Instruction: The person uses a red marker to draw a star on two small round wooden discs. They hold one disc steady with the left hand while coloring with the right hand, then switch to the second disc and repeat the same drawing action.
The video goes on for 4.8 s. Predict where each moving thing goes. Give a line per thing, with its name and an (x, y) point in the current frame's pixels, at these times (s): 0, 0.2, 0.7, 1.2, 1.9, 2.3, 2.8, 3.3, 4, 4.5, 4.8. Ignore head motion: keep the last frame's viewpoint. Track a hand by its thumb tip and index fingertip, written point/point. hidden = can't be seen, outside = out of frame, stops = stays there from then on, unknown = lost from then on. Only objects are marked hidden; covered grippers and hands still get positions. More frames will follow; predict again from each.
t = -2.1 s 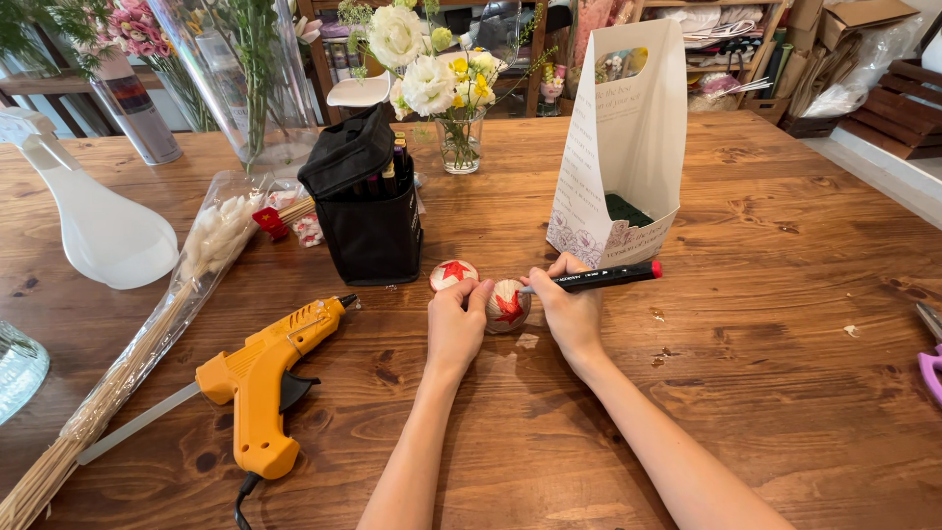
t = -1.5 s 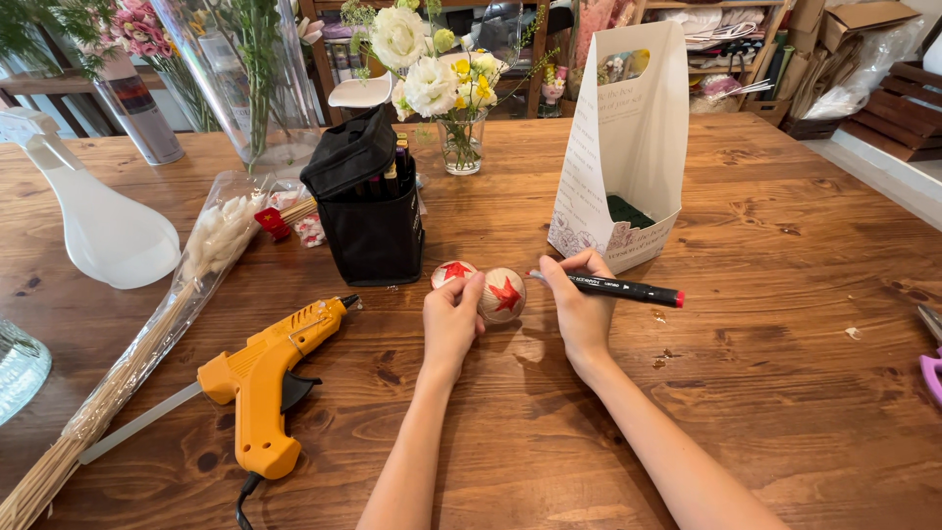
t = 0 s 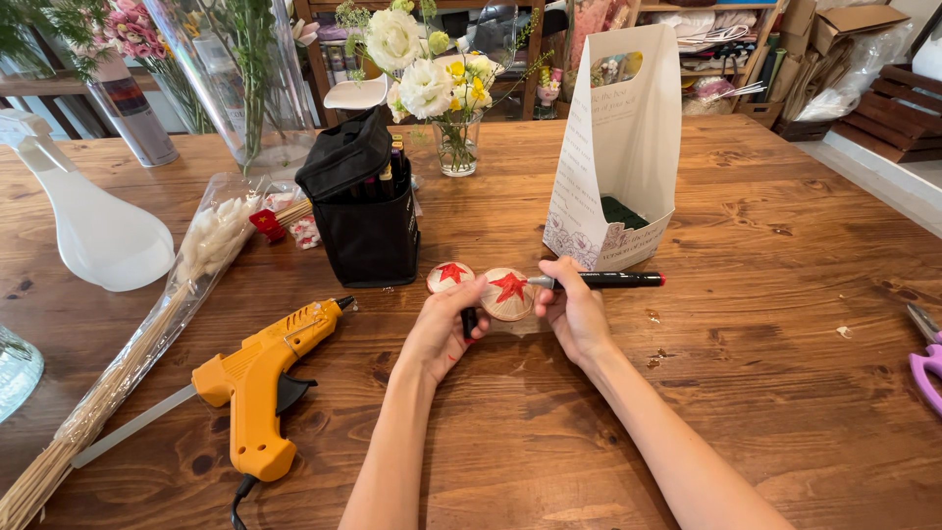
black marker with red end: (596, 280) (588, 278) (605, 285) (581, 294) (586, 289) (589, 299) (576, 297) stops
round wooden disc with red star: (506, 293) (501, 313) (493, 307) (493, 312) (502, 302) (494, 295) (493, 311) stops
left hand: (491, 287)/(492, 290) (479, 271)/(494, 290) (476, 289)/(484, 291) (474, 290)/(480, 295) (487, 320)/(483, 304) (483, 301)/(484, 304) (473, 290)/(480, 306) stops
right hand: (544, 261)/(553, 279) (530, 272)/(545, 290) (539, 261)/(551, 278) (511, 290)/(529, 300) (522, 287)/(538, 303) (524, 279)/(537, 283) (513, 292)/(523, 302) stops

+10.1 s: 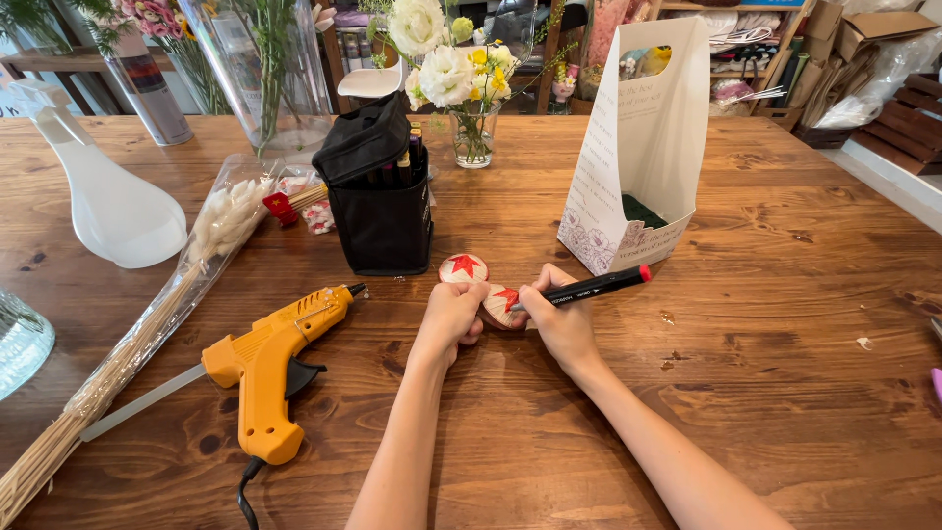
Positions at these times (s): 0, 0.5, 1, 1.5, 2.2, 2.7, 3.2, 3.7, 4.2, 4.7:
black marker with red end: (584, 289) (580, 288) (578, 288) (608, 298) (598, 292) (593, 291) (587, 292) (588, 293) (621, 291) (610, 284)
round wooden disc with red star: (503, 305) (502, 305) (502, 305) (501, 289) (504, 293) (503, 295) (504, 296) (503, 296) (507, 283) (513, 299)
left hand: (485, 288)/(492, 300) (484, 289)/(492, 299) (485, 289)/(493, 301) (476, 284)/(488, 292) (478, 284)/(489, 295) (477, 284)/(490, 297) (478, 285)/(489, 297) (477, 286)/(490, 297) (478, 281)/(491, 287) (490, 276)/(498, 281)
right hand: (519, 289)/(529, 301) (517, 289)/(527, 301) (517, 292)/(526, 303) (544, 270)/(554, 282) (535, 276)/(547, 289) (528, 277)/(540, 290) (521, 286)/(532, 296) (523, 285)/(534, 297) (569, 263)/(580, 284) (553, 264)/(565, 286)

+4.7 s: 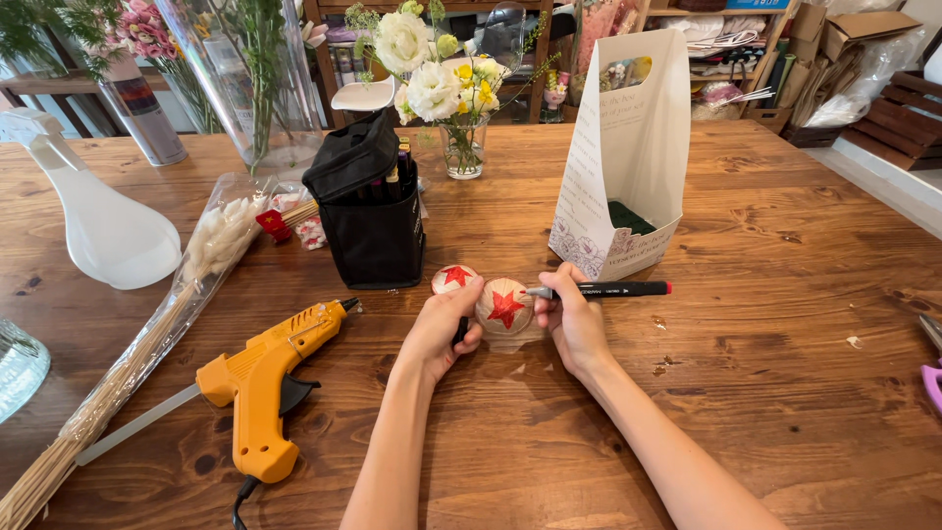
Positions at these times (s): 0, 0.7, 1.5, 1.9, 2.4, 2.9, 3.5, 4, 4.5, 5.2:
black marker with red end: (599, 290) (588, 308) (586, 300) (586, 298) (583, 300) stops
left hand: (481, 286)/(490, 290) (469, 292)/(480, 307) stops
right hand: (543, 272)/(556, 294) (517, 287)/(534, 303) (519, 287)/(535, 303) (522, 287)/(536, 302) (521, 293)/(535, 304) (519, 292)/(533, 305) (519, 296)/(533, 308) stops

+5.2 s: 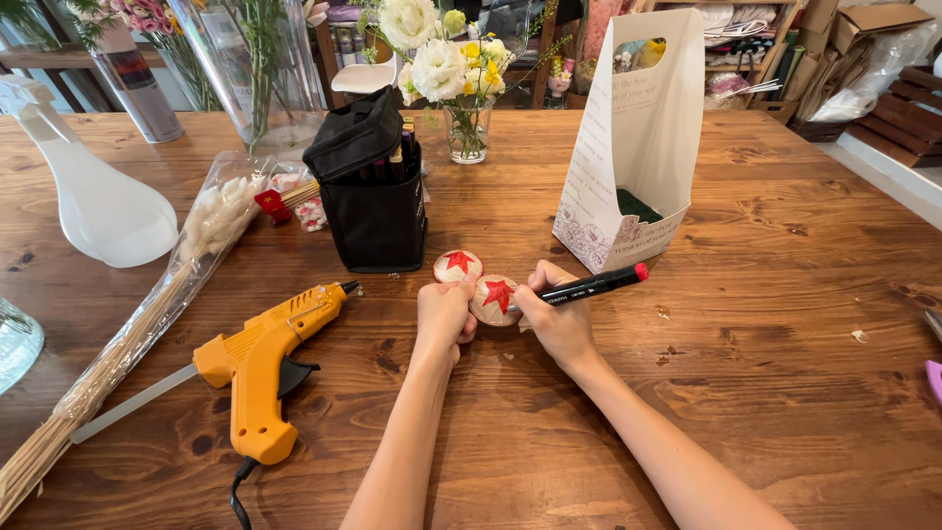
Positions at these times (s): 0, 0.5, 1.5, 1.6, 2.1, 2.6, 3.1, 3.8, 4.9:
right hand: (520, 288)/(536, 299) (520, 278)/(534, 293) (517, 281)/(529, 294) (519, 275)/(531, 289) (521, 276)/(535, 289) stops

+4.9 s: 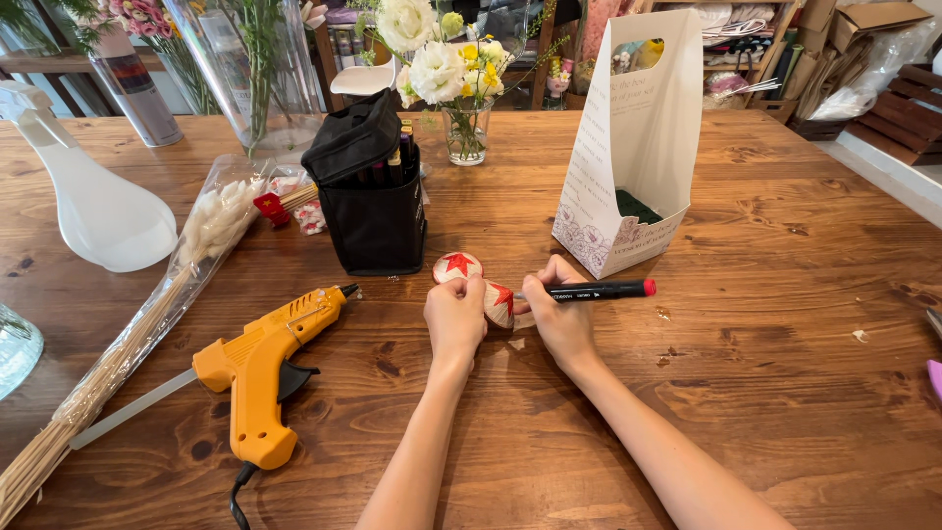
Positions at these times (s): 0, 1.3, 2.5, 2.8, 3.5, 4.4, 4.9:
black marker with red end: (587, 291) (587, 287) (606, 286) (611, 285) (629, 291) (593, 270) (586, 271)
round wooden disc with red star: (502, 305) (502, 306) (506, 280) (507, 291) (512, 309) (504, 329) (502, 334)
left hand: (476, 282)/(486, 301) (475, 285)/(486, 302) (477, 262)/(487, 269) (481, 259)/(488, 277) (493, 285)/(502, 297) (512, 283)/(504, 304) (506, 290)/(501, 308)
right hand: (526, 279)/(536, 293) (527, 279)/(536, 294) (553, 260)/(560, 279) (557, 259)/(562, 278) (579, 251)/(582, 272) (522, 282)/(542, 288) (524, 291)/(538, 296)

